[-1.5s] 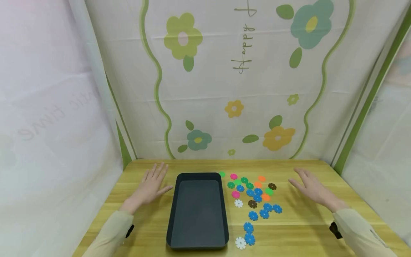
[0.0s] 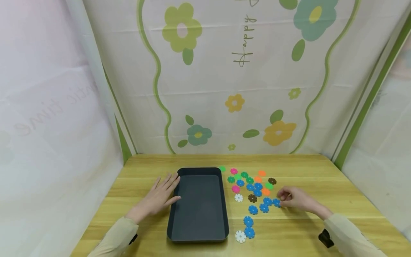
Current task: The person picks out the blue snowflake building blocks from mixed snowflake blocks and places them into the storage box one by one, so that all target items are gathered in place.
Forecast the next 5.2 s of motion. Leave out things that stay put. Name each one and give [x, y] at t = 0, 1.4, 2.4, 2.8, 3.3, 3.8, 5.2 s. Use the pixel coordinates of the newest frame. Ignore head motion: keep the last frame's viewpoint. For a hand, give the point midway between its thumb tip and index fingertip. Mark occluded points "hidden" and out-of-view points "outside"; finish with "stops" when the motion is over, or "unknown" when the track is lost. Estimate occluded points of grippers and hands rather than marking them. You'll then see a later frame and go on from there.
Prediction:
blue snowflake block: [277, 203] [277, 203] [277, 203] [276, 202] [277, 202] [277, 203] [231, 194]
right hand: [280, 204] [279, 206] [280, 206] [279, 205] [279, 206] [280, 203] [233, 194]

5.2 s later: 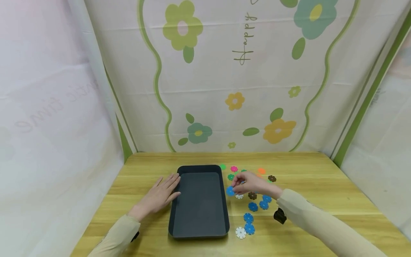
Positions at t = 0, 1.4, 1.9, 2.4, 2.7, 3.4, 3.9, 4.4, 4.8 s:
blue snowflake block: [231, 191] [190, 219] [188, 222] stops
right hand: [233, 191] [191, 217] [189, 221] [190, 220] [193, 215] [225, 198] [248, 198] [266, 196] [271, 200]

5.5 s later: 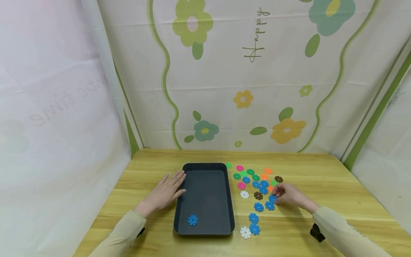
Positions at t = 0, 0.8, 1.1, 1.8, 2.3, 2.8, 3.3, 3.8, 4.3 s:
blue snowflake block: [273, 199] [274, 198] [272, 194] [239, 186] [217, 191] [201, 201] [195, 207] stops
right hand: [276, 203] [279, 198] [275, 196] [241, 187] [220, 191] [203, 200] [196, 207] stops

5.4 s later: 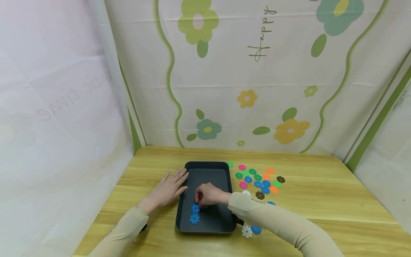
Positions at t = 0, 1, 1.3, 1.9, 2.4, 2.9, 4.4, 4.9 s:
blue snowflake block: [271, 203] [271, 203] [271, 203] [271, 203] [271, 203] [271, 205] [253, 190] [231, 186]
right hand: [197, 207] [222, 197] [240, 195] [268, 201] [274, 208] [273, 209] [256, 191] [234, 186]

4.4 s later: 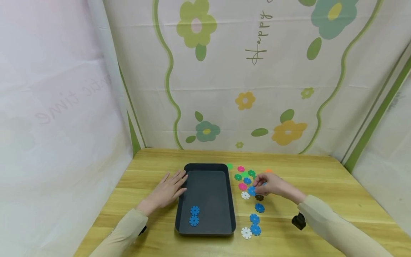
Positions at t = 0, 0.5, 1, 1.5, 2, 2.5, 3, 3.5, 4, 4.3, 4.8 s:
blue snowflake block: [252, 191] [230, 187] [216, 191] [202, 195] [196, 198] stops
right hand: [255, 192] [233, 187] [218, 191] [204, 195] [197, 198] [196, 198] [196, 199] [197, 200] [198, 198] [206, 194] [229, 192]

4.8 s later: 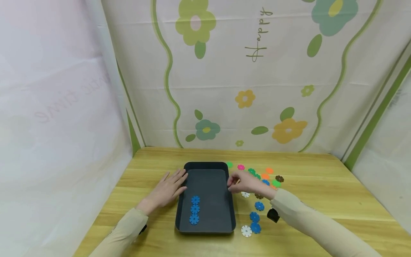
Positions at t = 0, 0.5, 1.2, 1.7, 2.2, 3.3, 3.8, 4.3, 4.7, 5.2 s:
blue snowflake block: [259, 206] [259, 206] [259, 206] [260, 205] [258, 202] [216, 181] [200, 187] [197, 190] stops
right hand: [229, 190] [252, 198] [262, 209] [263, 208] [261, 201] [218, 180] [201, 186] [198, 188] stops

